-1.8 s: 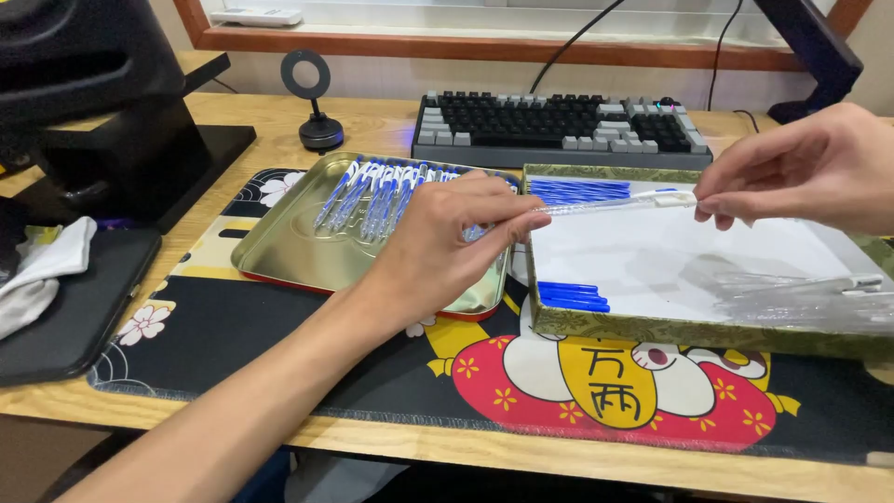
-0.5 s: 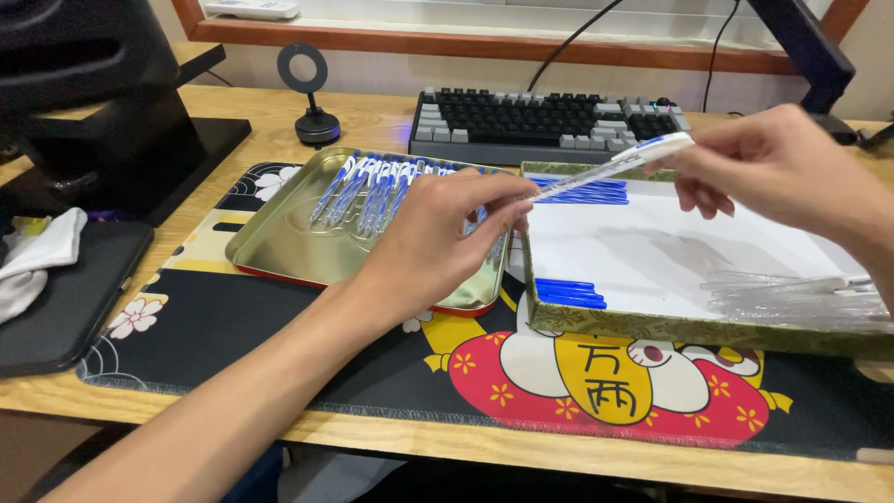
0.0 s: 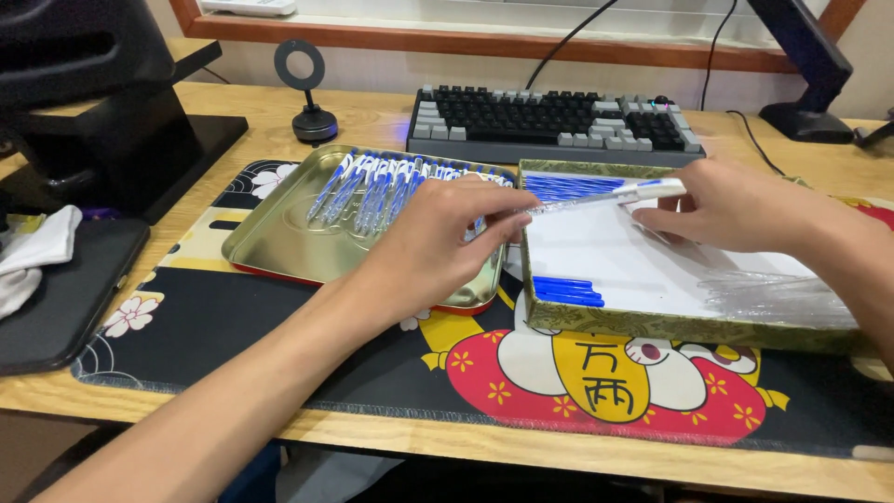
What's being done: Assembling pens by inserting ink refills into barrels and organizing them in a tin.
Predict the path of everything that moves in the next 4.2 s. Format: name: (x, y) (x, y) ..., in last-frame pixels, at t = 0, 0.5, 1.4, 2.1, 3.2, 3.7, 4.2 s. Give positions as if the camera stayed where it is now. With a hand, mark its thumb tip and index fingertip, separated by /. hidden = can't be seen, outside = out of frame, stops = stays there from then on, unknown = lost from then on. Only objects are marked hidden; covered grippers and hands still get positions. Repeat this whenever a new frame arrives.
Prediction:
clear pen barrel with white clip: (601, 200) (604, 218) (606, 219) (572, 153) (596, 166) (588, 171) (585, 171)
thin blue ink refill: hidden (579, 206) (596, 202) (722, 119) hidden hidden hidden
short blue pen plunger: hidden hidden hidden hidden hidden (571, 281) (596, 237)
left hand: (528, 223)/(543, 204) (533, 234)/(551, 218) (539, 236)/(555, 217) (507, 188)/(525, 173) (520, 206)/(532, 185) (515, 206)/(531, 182) (514, 203)/(529, 182)
right hand: (633, 219)/(692, 251) (649, 227)/(618, 207) (694, 206)/(646, 217) (802, 116)/(790, 123) (617, 267)/(597, 261) (591, 281)/(575, 289) (622, 253)/(610, 245)

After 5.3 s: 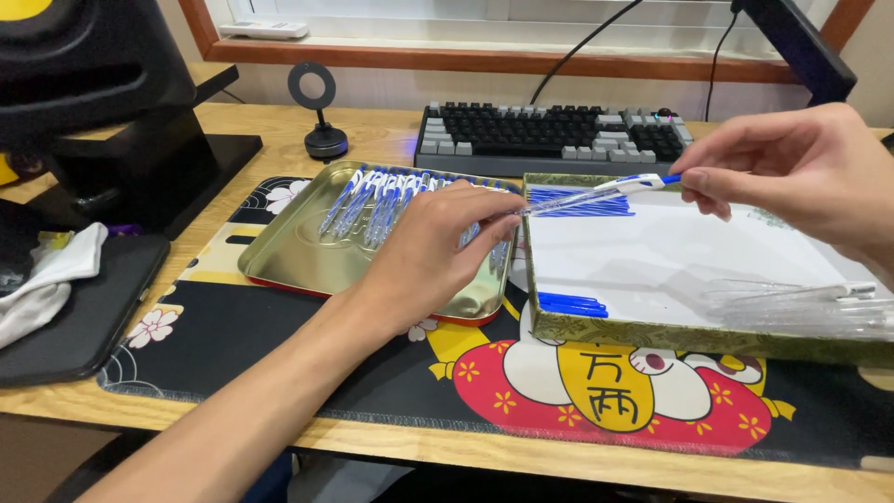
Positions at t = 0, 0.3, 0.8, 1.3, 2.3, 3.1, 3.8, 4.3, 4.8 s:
clear pen barrel with white clip: (587, 197) (597, 196) (593, 201) (597, 197) (327, 199) (341, 188) hidden hidden hidden
left hand: (514, 227)/(529, 206) (522, 228)/(533, 209) (515, 225)/(531, 203) (523, 235)/(540, 217) (322, 215)/(289, 238) (348, 194)/(336, 223) (368, 198)/(365, 215) (364, 195)/(369, 186) (360, 205)/(366, 196)
right hand: (685, 179)/(675, 178) (691, 181)/(632, 174) (672, 190)/(628, 186) (637, 193)/(605, 180) (643, 183)/(606, 179) (632, 200)/(598, 204) (630, 201)/(595, 207) stops

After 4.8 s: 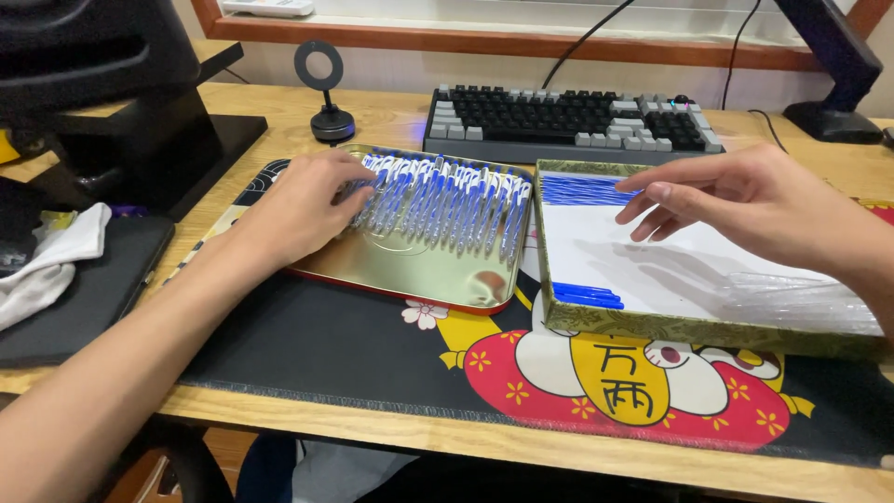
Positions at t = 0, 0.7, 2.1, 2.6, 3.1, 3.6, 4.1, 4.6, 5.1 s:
clear pen barrel with white clip: hidden hidden (800, 228) (619, 243) (633, 232) (627, 243) (631, 231) (628, 176) (622, 180)
left hand: (369, 190)/(375, 181) (366, 169)/(373, 175) (450, 162)/(465, 169) (602, 262)/(617, 225) (568, 247)/(591, 218) (568, 259)/(589, 230) (567, 254)/(587, 226) (550, 207)/(564, 195) (550, 217)/(561, 195)
right hand: (652, 193)/(613, 199) (717, 168)/(690, 163) (806, 243)/(795, 236) (648, 255)/(640, 253) (779, 190)/(787, 186) (771, 211)/(779, 206) (777, 189)/(782, 193) (737, 146)/(723, 138) (715, 169)/(701, 157)

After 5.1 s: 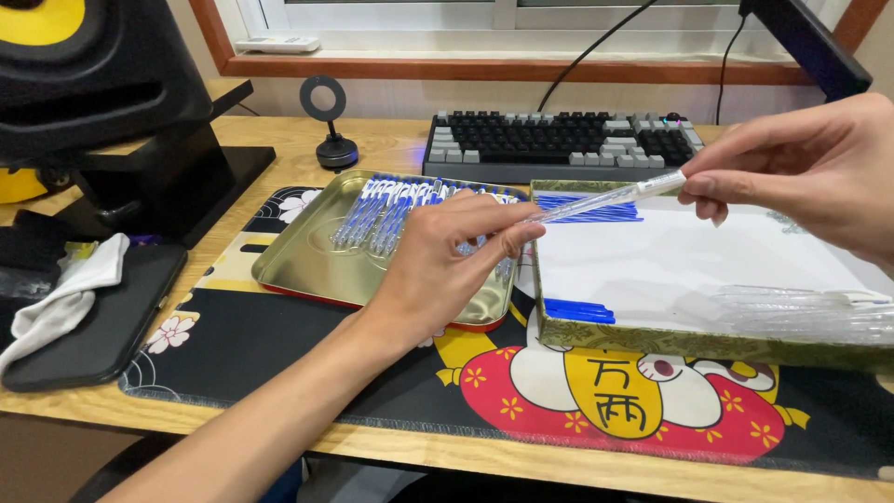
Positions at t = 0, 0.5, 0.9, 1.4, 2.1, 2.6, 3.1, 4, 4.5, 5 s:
clear pen barrel with white clip: (603, 200) (600, 215) (595, 195) (584, 183) (589, 193) (574, 178) (577, 180) (587, 198) (589, 205) (574, 187)
thin blue ink refill: hidden hidden hidden (588, 219) (592, 226) (671, 188) (742, 106) hidden hidden hidden
short blue pen plunger: hidden hidden hidden hidden hidden hidden hidden hidden (576, 306) (604, 252)
left hand: (536, 237)/(545, 216) (539, 245)/(548, 224) (536, 245)/(543, 230) (525, 237)/(542, 228) (534, 241)/(540, 229) (516, 230)/(527, 219) (514, 235)/(528, 215) (521, 238)/(535, 221) (527, 242)/(540, 224) (519, 232)/(522, 251)
right hand: (693, 187)/(679, 176) (676, 211)/(663, 194) (717, 115)/(643, 161) (659, 226)/(643, 214) (647, 234)/(642, 234) (735, 148)/(738, 150) (853, 50)/(842, 54) (625, 258)/(612, 256) (588, 306)/(581, 312) (626, 264)/(612, 266)

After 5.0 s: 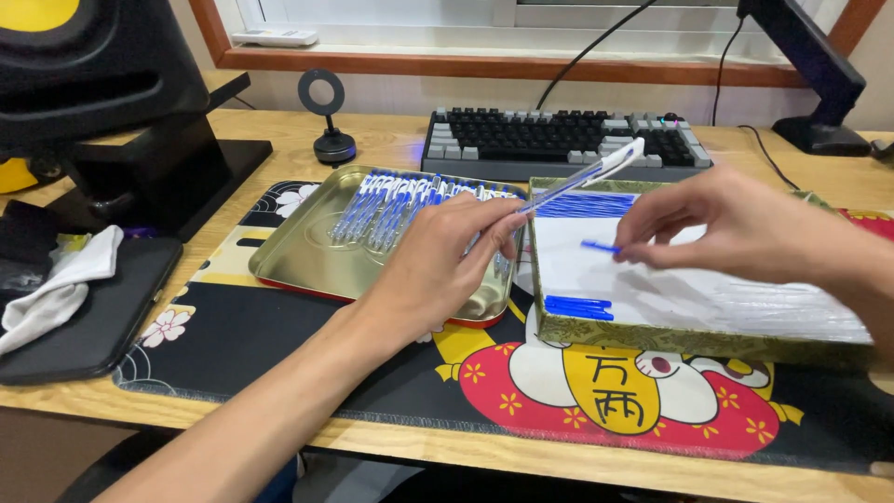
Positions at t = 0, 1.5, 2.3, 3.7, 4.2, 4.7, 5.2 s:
clear pen barrel with white clip: (576, 180) (590, 205) (600, 226) (496, 143) (342, 199) (335, 206) (343, 206)
short blue pen plunger: (603, 247) (698, 163) hidden (555, 91) hidden hidden hidden
left hand: (521, 225)/(523, 245) (517, 228)/(543, 252) (529, 240)/(533, 270) (448, 183)/(462, 206) (336, 198)/(314, 240) (336, 209)/(318, 241) (340, 209)/(328, 240)
right hand: (626, 259)/(611, 261) (706, 164)/(686, 156) (667, 208)/(621, 203) (624, 196)/(585, 155) (671, 171)/(665, 157) (667, 164)/(657, 159) (664, 162)/(657, 155)

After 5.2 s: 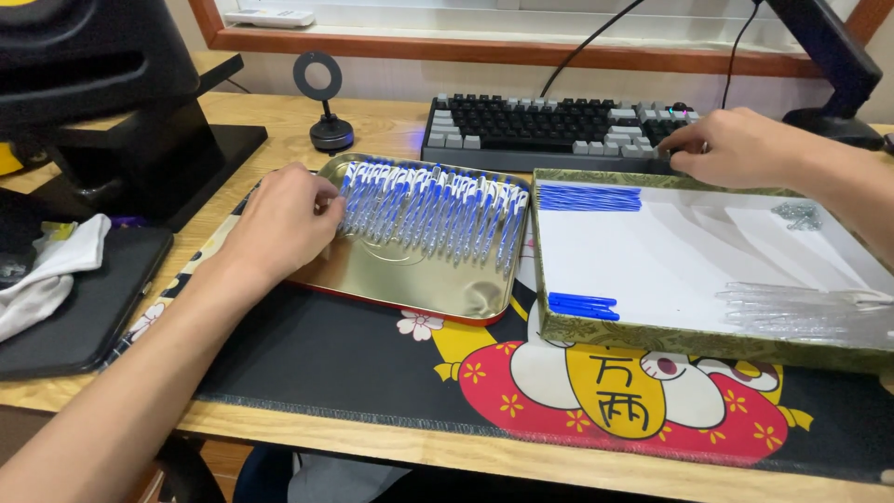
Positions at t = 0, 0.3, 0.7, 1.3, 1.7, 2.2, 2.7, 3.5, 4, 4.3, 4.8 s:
clear pen barrel with white clip: hidden hidden hidden (793, 290) (789, 285) (735, 228) (570, 251) (575, 239) (567, 245) (570, 241) (571, 231)
left hand: (336, 200)/(323, 231) (336, 196)/(320, 232) (332, 199)/(314, 237) (331, 199)/(311, 232) (330, 198)/(324, 230) (373, 161)/(388, 155) (522, 270)/(533, 242) (507, 256)/(512, 239) (502, 261)/(508, 242) (502, 258)/(508, 242) (501, 253)/(510, 237)
right hand: (673, 154)/(665, 147) (675, 152)/(663, 153) (677, 152)/(664, 150) (778, 271)/(751, 271) (780, 282)/(762, 286) (716, 234)/(709, 230) (553, 261)/(550, 261) (808, 214)/(798, 211) (803, 230)/(794, 221) (800, 214)/(798, 210) (792, 179)/(781, 174)

